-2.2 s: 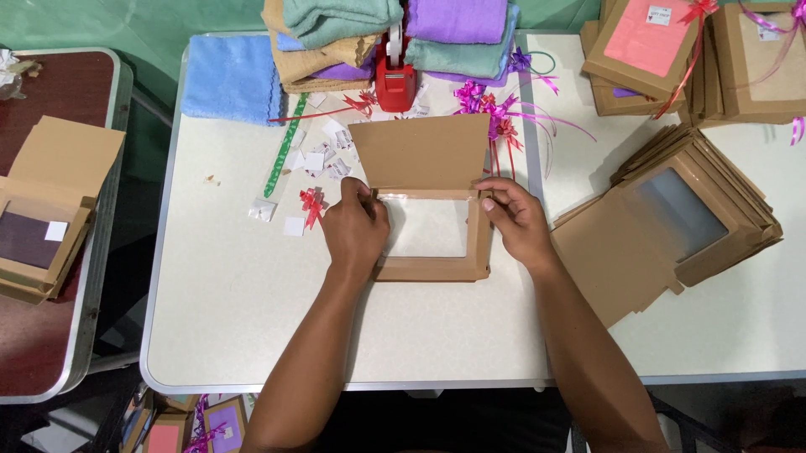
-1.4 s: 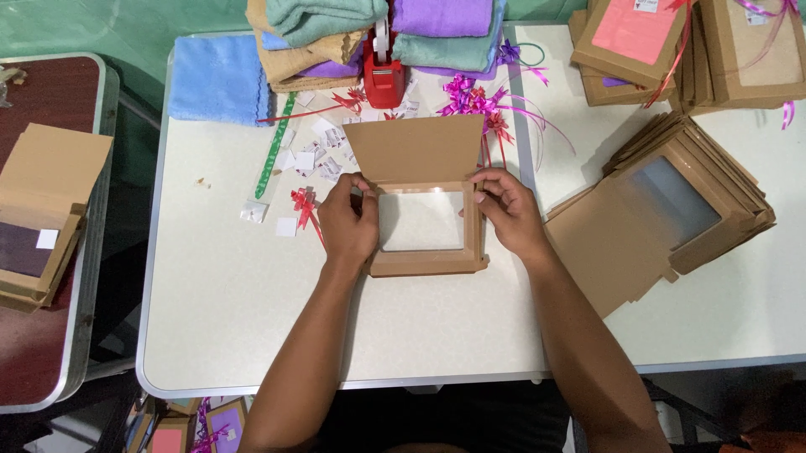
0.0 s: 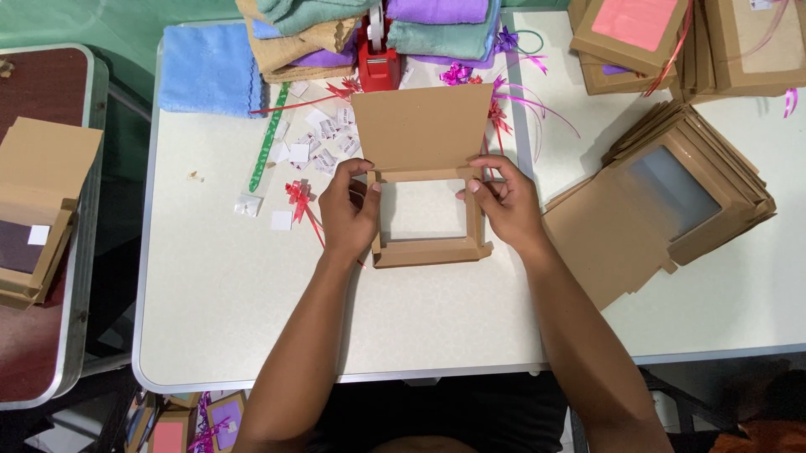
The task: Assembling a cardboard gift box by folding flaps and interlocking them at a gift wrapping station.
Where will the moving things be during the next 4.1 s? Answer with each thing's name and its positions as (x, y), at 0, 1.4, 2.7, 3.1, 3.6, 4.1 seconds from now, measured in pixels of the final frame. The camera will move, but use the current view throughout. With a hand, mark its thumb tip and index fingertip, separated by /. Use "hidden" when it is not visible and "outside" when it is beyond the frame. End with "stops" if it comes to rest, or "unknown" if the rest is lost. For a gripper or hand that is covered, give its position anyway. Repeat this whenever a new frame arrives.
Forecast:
brown cardboard window gift box: (423, 198) (434, 197) (445, 221) (446, 225) (459, 233) (461, 232)
left hand: (371, 185)/(368, 167) (383, 194)/(378, 175) (394, 193)/(407, 187) (406, 205)/(406, 196) (421, 221)/(415, 206) (424, 219)/(416, 208)
right hand: (473, 181)/(472, 161) (488, 171)/(493, 161) (481, 192)/(490, 165) (478, 193)/(490, 164) (473, 197)/(488, 156) (483, 191)/(495, 166)

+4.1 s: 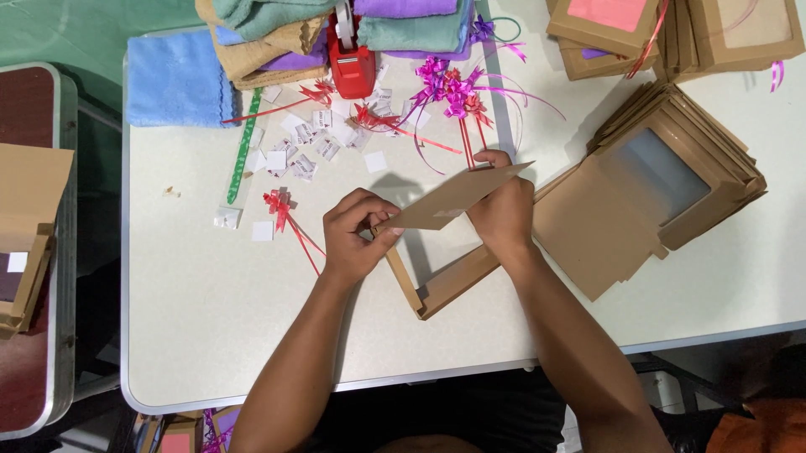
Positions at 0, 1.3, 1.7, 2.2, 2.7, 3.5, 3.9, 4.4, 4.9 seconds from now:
brown cardboard window gift box: (446, 233) (443, 236) (446, 236) (448, 236) (441, 235) (418, 218) (414, 217) (418, 216) (421, 218)
left hand: (405, 223)/(397, 211) (400, 211)/(397, 208) (402, 218)/(402, 211) (408, 224)/(405, 217) (400, 218)/(398, 211) (344, 187)/(364, 194) (338, 184)/(358, 196) (340, 186)/(361, 190) (337, 182)/(358, 175)
right hand: (467, 189)/(477, 162) (465, 185)/(469, 183) (464, 186)/(471, 183) (467, 187)/(473, 184) (469, 197)/(467, 172) (458, 175)/(455, 170) (454, 183)/(451, 166) (459, 172)/(454, 167) (458, 170)/(456, 169)

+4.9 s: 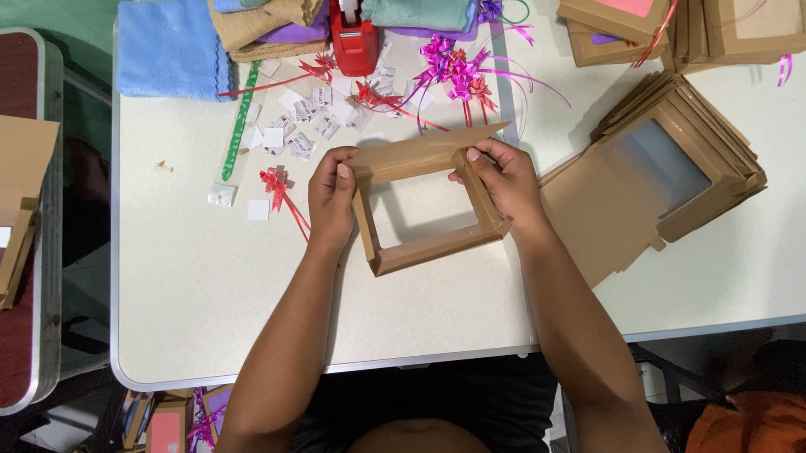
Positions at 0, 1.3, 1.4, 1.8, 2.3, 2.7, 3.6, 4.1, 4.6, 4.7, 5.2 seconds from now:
brown cardboard window gift box: (422, 201) (382, 161) (385, 159) (378, 153) (378, 152) (379, 150) (377, 153) (380, 157) (382, 158) (382, 159) (378, 154)
left hand: (338, 160)/(358, 155) (309, 155)/(313, 150) (306, 152)/(309, 143) (301, 154)/(302, 140) (300, 152)/(300, 141) (301, 154)/(301, 147) (307, 155)/(307, 143) stops
right hand: (461, 153)/(459, 152) (497, 147)/(478, 124) (493, 148)/(477, 135) (449, 175)/(459, 140) (448, 177)/(460, 148) (452, 175)/(461, 150) (452, 166)/(458, 159) (453, 165)/(458, 156) (455, 166)/(459, 164) (455, 166)/(459, 161) (453, 169)/(460, 151)

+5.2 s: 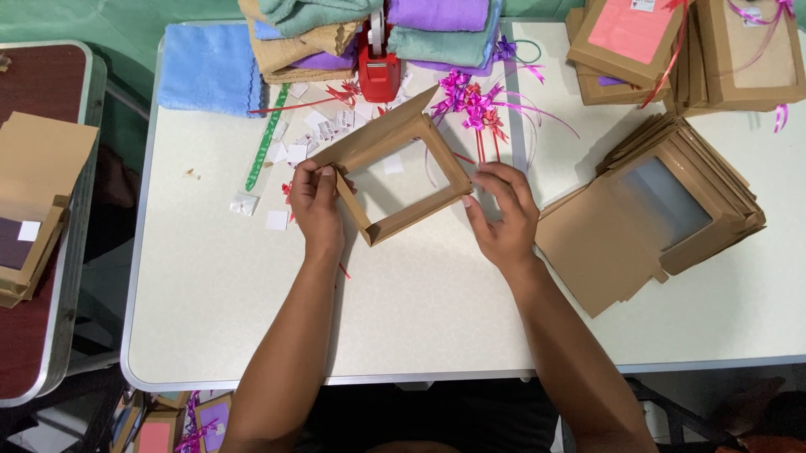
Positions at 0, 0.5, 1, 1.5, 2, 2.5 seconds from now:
brown cardboard window gift box: (395, 174) (410, 173) stops
left hand: (328, 172)/(332, 163) (343, 175)/(344, 162) (348, 176)/(347, 163) stops
right hand: (466, 191)/(474, 175) (400, 245)/(393, 241) (410, 238)/(401, 239) (409, 237)/(402, 238) (411, 234)/(404, 234) (415, 234)/(410, 234)

